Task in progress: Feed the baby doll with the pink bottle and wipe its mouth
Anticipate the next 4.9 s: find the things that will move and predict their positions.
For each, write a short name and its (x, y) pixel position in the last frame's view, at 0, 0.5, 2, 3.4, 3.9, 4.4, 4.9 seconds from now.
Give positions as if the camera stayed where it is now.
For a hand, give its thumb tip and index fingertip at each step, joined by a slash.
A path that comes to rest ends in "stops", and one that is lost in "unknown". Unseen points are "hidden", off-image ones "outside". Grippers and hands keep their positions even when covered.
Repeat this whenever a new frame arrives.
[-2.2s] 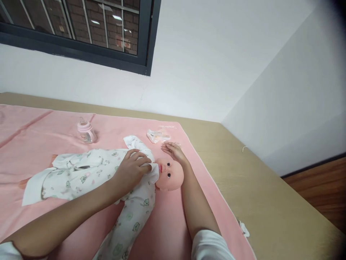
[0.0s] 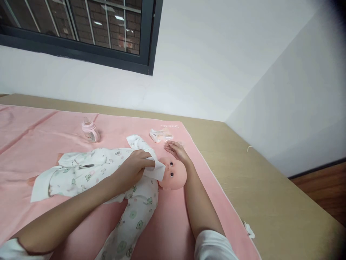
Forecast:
white wipe: (156, 170) (157, 176) (156, 166) (153, 160) (137, 148) (122, 137) (127, 141)
left hand: (138, 166)/(149, 173) (144, 172)/(152, 180) (138, 165)/(154, 165) (140, 156)/(149, 161) (141, 148)/(143, 140) (128, 137)/(128, 133) (91, 126)/(101, 126)
right hand: (169, 144)/(168, 142) (169, 144)/(168, 143) (169, 144)/(168, 143) (170, 142)/(167, 139) (144, 159)/(145, 132) (128, 136)/(133, 124) (141, 131)/(132, 136)

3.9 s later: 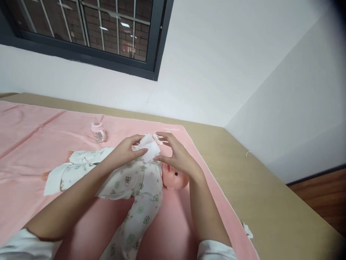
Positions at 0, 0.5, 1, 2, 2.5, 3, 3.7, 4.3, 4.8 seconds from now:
white wipe: (148, 148) (133, 138) (135, 142) (160, 135) (164, 133) stops
pink baby bottle: (98, 131) (98, 131) (98, 131) (98, 131) (98, 131) (98, 130) (100, 127) (141, 145) (143, 149)
clear bottle cap: hidden hidden hidden (179, 146) (179, 146) (182, 146) (179, 142) (172, 131) (152, 140)
left hand: (150, 149)/(151, 141) (138, 138)/(137, 135) (105, 127)/(112, 127) (80, 120)/(85, 121) (86, 122)/(81, 115) (98, 134)/(97, 121) (104, 129)/(99, 118) (139, 153)/(142, 125) (145, 158)/(145, 128)
right hand: (154, 158)/(154, 134) (138, 137)/(142, 126) (148, 133)/(139, 137) (169, 135)/(167, 132) (180, 135)/(177, 134) (177, 149)/(185, 140) unknown

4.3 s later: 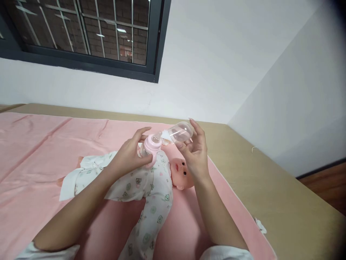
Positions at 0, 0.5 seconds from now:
clear bottle cap: (181, 132) (162, 142)
left hand: (148, 155)/(150, 128) (155, 159)/(153, 130)
right hand: (178, 141)/(188, 117) (163, 153)/(164, 126)

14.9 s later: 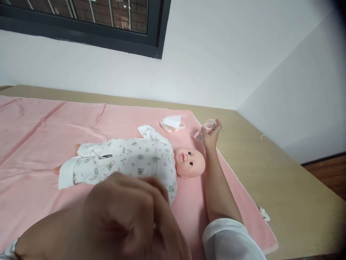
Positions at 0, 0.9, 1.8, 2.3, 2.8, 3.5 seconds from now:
pink baby bottle: hidden (159, 136) (120, 117) (112, 125) (110, 126) (114, 131)
clear bottle cap: (210, 126) (178, 120) (207, 126) (197, 136) stops
left hand: (173, 248)/(119, 246) (158, 144)/(155, 121) (129, 121)/(119, 108) (112, 129)/(110, 119) (106, 132)/(104, 111) (174, 132)/(174, 127)
right hand: (202, 127)/(216, 119) (165, 135)/(180, 104) (197, 129)/(208, 121) (193, 137)/(203, 130) (200, 132)/(205, 130) (211, 132)/(210, 131)

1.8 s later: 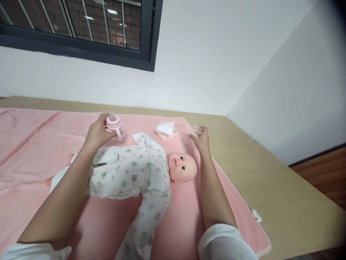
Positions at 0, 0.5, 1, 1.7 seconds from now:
pink baby bottle: (114, 126) (107, 133) (105, 134) (108, 139)
clear bottle cap: (197, 131) (190, 141) stops
left hand: (123, 129)/(114, 117) (106, 137)/(105, 127) (100, 140)/(99, 120) (165, 138)/(165, 133)
right hand: (189, 134)/(198, 127) (185, 142)/(195, 135) (192, 138)/(197, 136) (202, 137)/(201, 136)

